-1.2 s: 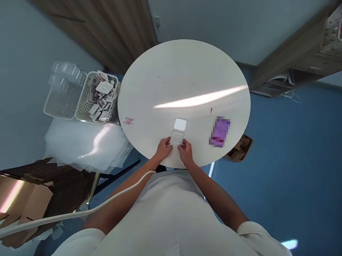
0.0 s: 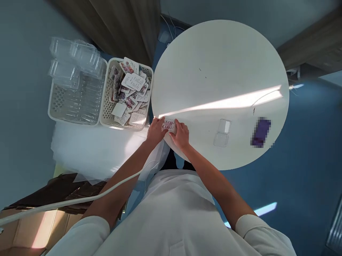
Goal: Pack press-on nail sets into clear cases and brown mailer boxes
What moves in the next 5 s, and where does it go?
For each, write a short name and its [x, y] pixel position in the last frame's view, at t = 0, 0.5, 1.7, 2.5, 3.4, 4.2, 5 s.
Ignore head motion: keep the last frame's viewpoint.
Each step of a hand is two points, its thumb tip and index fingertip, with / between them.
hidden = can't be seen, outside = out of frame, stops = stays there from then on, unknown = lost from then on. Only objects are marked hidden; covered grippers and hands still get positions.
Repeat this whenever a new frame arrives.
clear hinged plastic case: [222, 135] [222, 135] [222, 135] [223, 135] [222, 135] [230, 170] [237, 194]
card of pink press-on nails: [169, 126] [169, 125] [210, 149] [222, 140] [222, 138] [229, 175] [238, 197]
left hand: [167, 130]/[165, 118] [168, 131]/[165, 119] [203, 154]/[207, 140] [214, 145]/[217, 133] [215, 149]/[212, 135] [221, 173]/[215, 163] [227, 190]/[221, 177]
right hand: [170, 132]/[175, 120] [170, 132]/[173, 121] [210, 155]/[215, 141] [221, 146]/[223, 134] [221, 142]/[224, 132] [240, 170]/[234, 158] [258, 187]/[247, 179]

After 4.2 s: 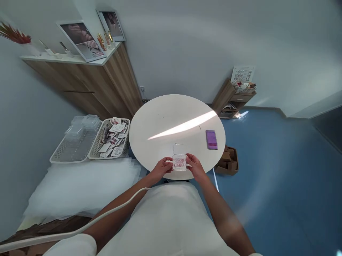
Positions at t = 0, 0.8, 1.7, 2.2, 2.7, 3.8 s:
clear hinged plastic case: [180, 160] [184, 171] [190, 158] [193, 149] [191, 151] [152, 158]
card of pink press-on nails: [180, 164] [184, 172] [190, 158] [194, 149] [191, 151] [152, 158]
left hand: [174, 164]/[173, 162] [176, 171]/[176, 168] [182, 159]/[183, 156] [192, 153]/[190, 155] [188, 156]/[187, 157] [152, 167]/[148, 159]
right hand: [188, 159]/[186, 155] [195, 161]/[191, 161] [197, 163]/[197, 157] [201, 153]/[200, 148] [197, 155]/[197, 149] [156, 165]/[159, 154]

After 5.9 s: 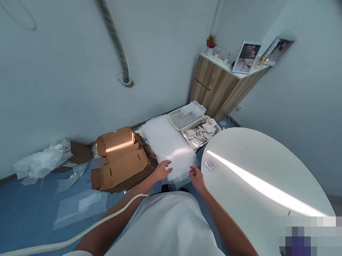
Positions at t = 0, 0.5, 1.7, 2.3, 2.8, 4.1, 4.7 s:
translucent white foam wrap sheet: hidden hidden [168, 143] [171, 143] [202, 171] [237, 193] [235, 193]
left hand: [172, 169]/[172, 163] [175, 162]/[173, 156] [171, 159]/[166, 154] [170, 167]/[167, 161] unknown
right hand: [190, 172]/[190, 167] [180, 163]/[178, 161] [181, 147]/[178, 143] [185, 145]/[185, 146] [220, 174]/[221, 174] [239, 229]/[247, 219] [237, 223]/[245, 217]

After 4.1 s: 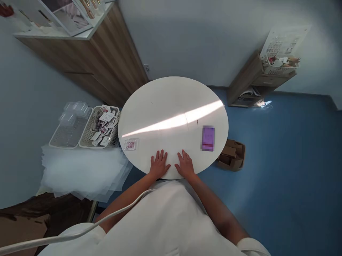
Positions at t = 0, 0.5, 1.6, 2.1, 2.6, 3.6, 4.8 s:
clear hinged plastic case: [131, 145] [131, 145] [132, 147] [157, 152] [169, 154] [166, 159] [164, 165]
card of pink press-on nails: [131, 145] [131, 145] [131, 148] [157, 153] [169, 154] [166, 161] hidden
translucent white foam wrap sheet: [172, 141] [171, 143] [171, 143] [171, 143] [171, 143] [170, 146] [170, 147]
left hand: [169, 166]/[167, 154] [162, 162]/[163, 149] [129, 155]/[128, 145] [149, 163]/[154, 152] [164, 166]/[166, 155] [160, 174]/[166, 160] [159, 167]/[163, 162]
right hand: [177, 165]/[179, 154] [175, 163]/[178, 153] [127, 159]/[135, 147] [156, 169]/[161, 157] [171, 169]/[172, 159] [169, 167]/[168, 159] [169, 169]/[168, 165]

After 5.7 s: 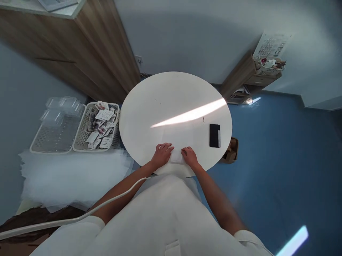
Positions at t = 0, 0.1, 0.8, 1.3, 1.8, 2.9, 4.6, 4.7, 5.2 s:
translucent white foam wrap sheet: [177, 144] [178, 144] [177, 144] [174, 151] [172, 150] [173, 152] [177, 147] [177, 146] [173, 145]
left hand: [170, 155]/[174, 148] [174, 162]/[177, 154] [172, 165]/[176, 156] [171, 170]/[173, 166] [165, 155]/[164, 154] [168, 167]/[173, 158] [177, 166]/[183, 151] [178, 166]/[182, 150] [175, 157]/[174, 145]
right hand: [183, 152]/[181, 152] [183, 152]/[182, 149] [179, 165]/[177, 157] [176, 171]/[175, 167] [179, 156]/[179, 153] [178, 168]/[177, 160] [185, 148]/[187, 147] [186, 148]/[186, 148] [180, 149]/[176, 146]

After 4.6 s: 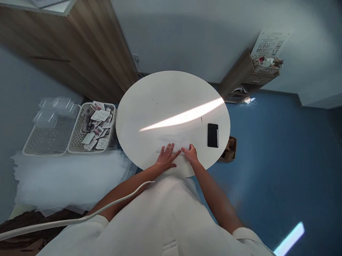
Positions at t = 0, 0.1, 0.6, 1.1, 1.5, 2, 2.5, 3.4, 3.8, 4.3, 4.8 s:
translucent white foam wrap sheet: [175, 147] [175, 147] [171, 145] [167, 146] [167, 153] [170, 151] [171, 152] [172, 151] [169, 147] [151, 140] [125, 129]
left hand: [175, 167]/[181, 151] [176, 167]/[180, 150] [173, 157]/[172, 146] unknown
right hand: [183, 148]/[185, 147] [184, 148]/[184, 149] [178, 149]/[174, 147] [178, 151]/[177, 144] [176, 158]/[174, 151] [176, 158]/[174, 152] [176, 165]/[169, 156] [175, 157]/[170, 154] [174, 146]/[173, 143] [157, 145]/[158, 140] [133, 139]/[132, 132]

